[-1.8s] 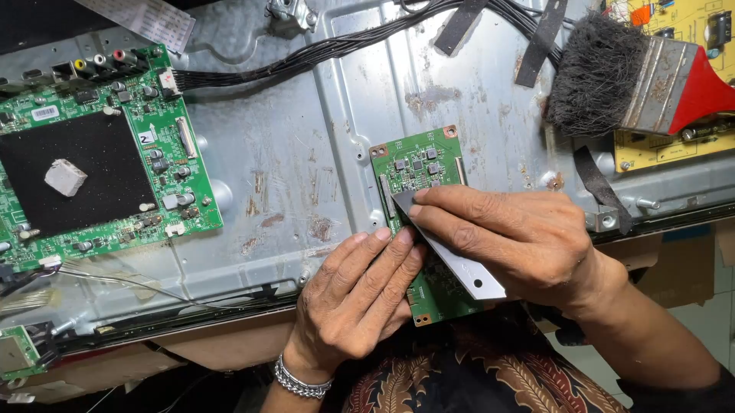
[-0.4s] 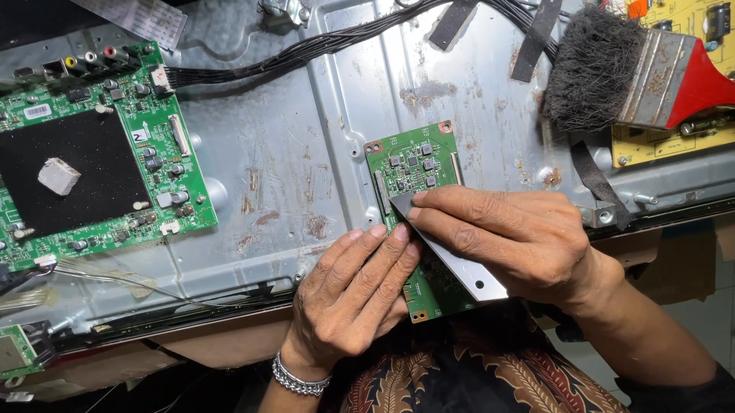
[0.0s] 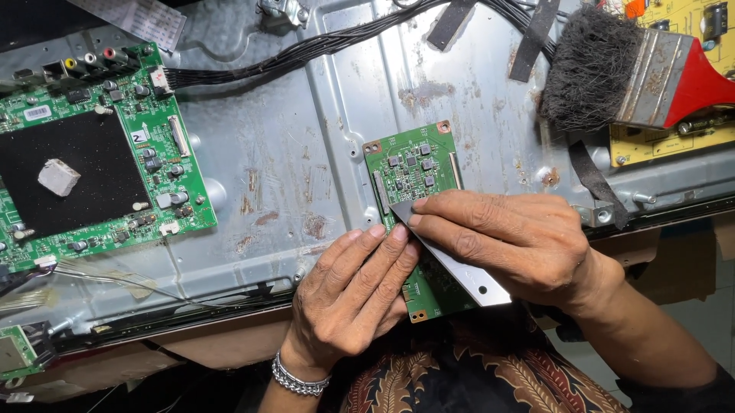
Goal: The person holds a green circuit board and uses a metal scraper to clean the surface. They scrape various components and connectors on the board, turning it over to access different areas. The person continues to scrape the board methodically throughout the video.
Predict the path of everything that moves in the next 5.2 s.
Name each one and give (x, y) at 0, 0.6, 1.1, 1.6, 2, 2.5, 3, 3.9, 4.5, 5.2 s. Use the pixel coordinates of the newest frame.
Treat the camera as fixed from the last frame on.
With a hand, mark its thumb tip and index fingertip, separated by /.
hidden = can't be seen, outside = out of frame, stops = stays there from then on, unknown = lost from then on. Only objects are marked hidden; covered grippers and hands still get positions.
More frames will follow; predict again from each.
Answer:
metal scraper blade: (451, 252) (440, 227) (438, 228) (443, 231) (436, 229) (435, 233) (434, 232) (438, 234) (438, 229) (448, 240)
right hand: (447, 242)/(418, 223) (446, 240)/(409, 198) (442, 244)/(409, 197) (447, 240)/(412, 202) (471, 316)/(410, 197) (460, 286)/(409, 201) (472, 311)/(410, 197) (451, 239)/(411, 202) (484, 326)/(410, 199) (451, 252)/(414, 210)

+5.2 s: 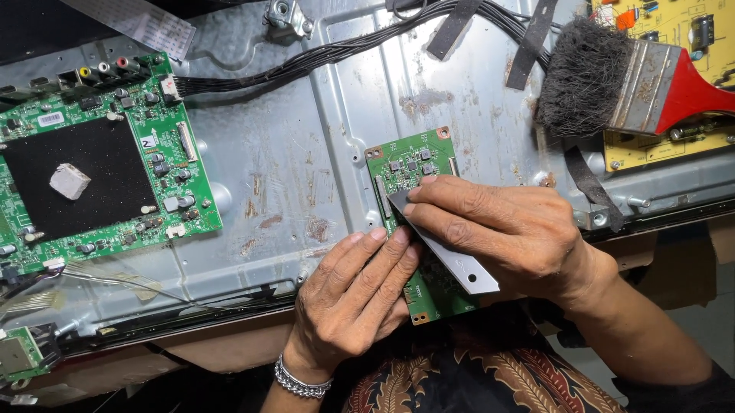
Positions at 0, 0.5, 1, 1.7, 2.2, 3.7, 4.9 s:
narrow green circuit board: (428, 225) (429, 224) (429, 224) (429, 224) (430, 225) (431, 224) (467, 232)
metal scraper blade: (446, 242) (442, 240) (444, 244) (448, 249) (452, 256) (453, 254) (551, 210)
left hand: (400, 296)/(414, 250) (398, 293)/(414, 249) (401, 293)/(414, 248) (403, 297)/(416, 249) (405, 298)/(415, 250) (403, 293)/(416, 248) (440, 283)/(459, 272)
right hand: (449, 253)/(414, 213) (446, 241)/(412, 208) (445, 239)/(414, 214) (442, 238)/(414, 219) (452, 246)/(417, 227) (450, 240)/(419, 221) (501, 240)/(486, 232)

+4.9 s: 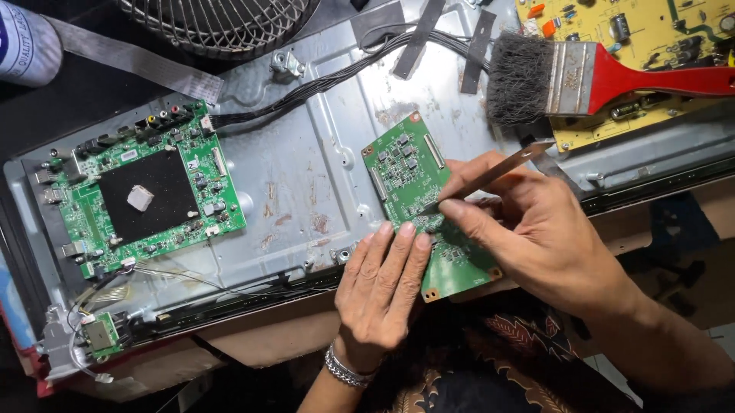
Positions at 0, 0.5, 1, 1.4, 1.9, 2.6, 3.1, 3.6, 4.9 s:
narrow green circuit board: (431, 206) (396, 183) (326, 149) (326, 139) (314, 141) (323, 146) (361, 157) (362, 161) (367, 162)
metal scraper blade: (487, 178) (456, 163) (468, 160) (410, 167) (404, 167) (410, 171) (428, 168) (400, 181) (405, 175)
left hand: (414, 252)/(425, 239) (359, 203)/(359, 182) (320, 215)/(305, 192) (323, 218)/(307, 198) (312, 215)/(312, 247) (314, 221)/(296, 270) (326, 212)/(323, 216) (324, 214)/(321, 201) (327, 216)/(324, 207)
right hand: (451, 207)/(440, 202) (467, 141)/(403, 161) (420, 184)/(403, 169) (365, 176)/(364, 169) (368, 173)/(365, 155) (372, 183)/(372, 158) (405, 183)/(403, 170) (381, 199)/(391, 190) (387, 195)/(395, 184)

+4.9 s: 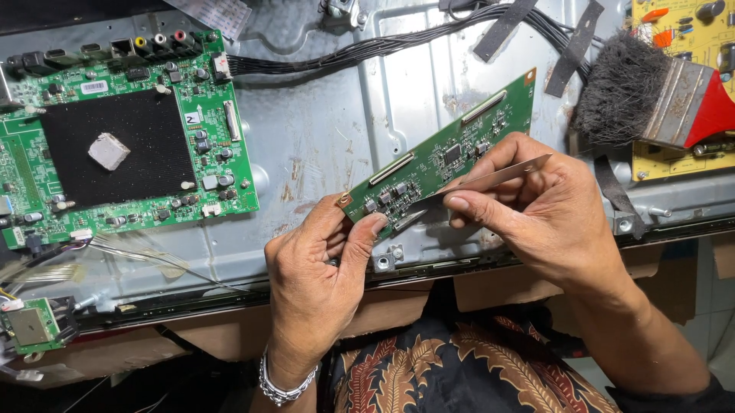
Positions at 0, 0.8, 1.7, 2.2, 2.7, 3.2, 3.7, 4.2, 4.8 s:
narrow green circuit board: (440, 159) (441, 159) (438, 158) (412, 134) (409, 139) (491, 231) (472, 253) (471, 243) (472, 235)
metal scraper blade: (480, 182) (482, 183) (509, 173) (499, 213) (475, 228) (674, 248) (594, 304) (584, 287) (594, 293)
left hand: (379, 218)/(371, 204) (378, 218)/(371, 203) (377, 217)/(370, 210) (386, 228)/(371, 201) (380, 226)/(368, 197) (381, 203)/(385, 163) (426, 161)/(448, 138) (431, 160)/(451, 137) (433, 170)/(449, 147)
right hand: (452, 202)/(465, 190) (452, 201)/(467, 190) (475, 187)/(492, 177) (470, 214)/(475, 185) (437, 219)/(451, 191) (663, 287)/(649, 207) (560, 354)/(559, 285) (550, 313)/(547, 276) (564, 293)/(565, 277)

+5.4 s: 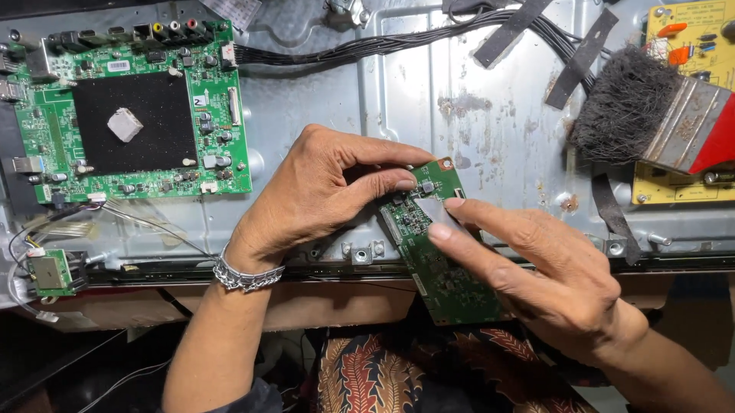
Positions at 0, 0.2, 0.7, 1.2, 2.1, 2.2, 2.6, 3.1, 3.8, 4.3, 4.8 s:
narrow green circuit board: (444, 247) (446, 257) (447, 263) (437, 258) (439, 244) (439, 244) (439, 243) (440, 241) stops
metal scraper blade: (465, 239) (472, 237) (488, 232) (493, 243) (462, 243) (462, 242) (457, 244) (463, 246) (458, 256) (461, 261) (567, 226)
left hand: (413, 176)/(433, 162) (431, 185)/(450, 172) (448, 394)/(436, 285) (408, 274)/(421, 255) (408, 265)/(427, 247) (412, 263)/(428, 247) (410, 266)/(426, 246) (414, 258)/(428, 244) (416, 263)/(427, 243) (417, 258)/(428, 242) (422, 261)/(431, 255)
right hand: (479, 284)/(444, 234) (501, 245)/(497, 212) (476, 221)/(470, 191) (485, 239)/(476, 214) (446, 264)/(444, 217) (451, 257)/(442, 216) (459, 263)/(439, 219) (441, 286)/(446, 220) (467, 263)/(437, 232) (476, 268)/(442, 238) (534, 222)/(542, 202)

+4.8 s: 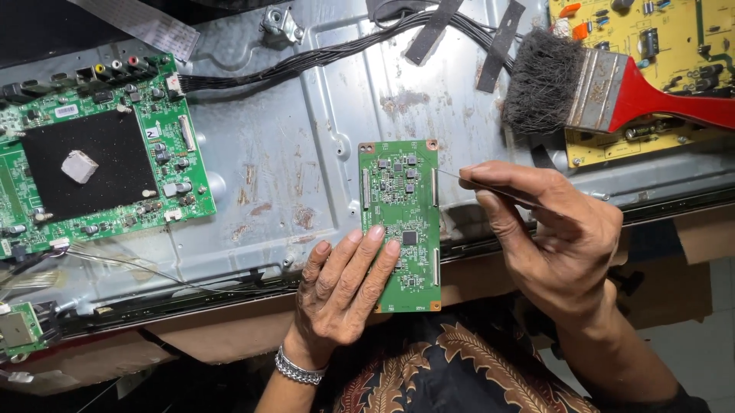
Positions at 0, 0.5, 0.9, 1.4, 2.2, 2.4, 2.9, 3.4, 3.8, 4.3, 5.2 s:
narrow green circuit board: (401, 226) (405, 231) (419, 245) (428, 238) (389, 280) (387, 280) (389, 267) (405, 287) (408, 274) (419, 167) (422, 153)
metal scraper blade: (505, 192) (525, 168) (510, 148) (527, 156) (473, 253) (471, 247) (479, 269) (477, 240) (482, 209) (623, 127) (594, 84)
left hand: (389, 252)/(395, 243) (396, 269)/(411, 250) (409, 286)/(422, 250) (436, 295)/(459, 255) (380, 267)/(337, 205) (384, 268)/(339, 208) (379, 267)/(371, 239) (369, 256)/(329, 183) (328, 232)/(325, 196) (320, 211)/(296, 204) (338, 200)/(323, 160)
right hand: (476, 193)/(480, 174) (495, 169)/(490, 155) (467, 163)/(463, 151) (478, 171)/(471, 159) (421, 254)/(436, 246) (421, 247)/(434, 242) (432, 269)/(447, 259) (428, 249)/(445, 244) (435, 228)/(438, 222) (555, 92)/(588, 94) (510, 67)/(540, 61)

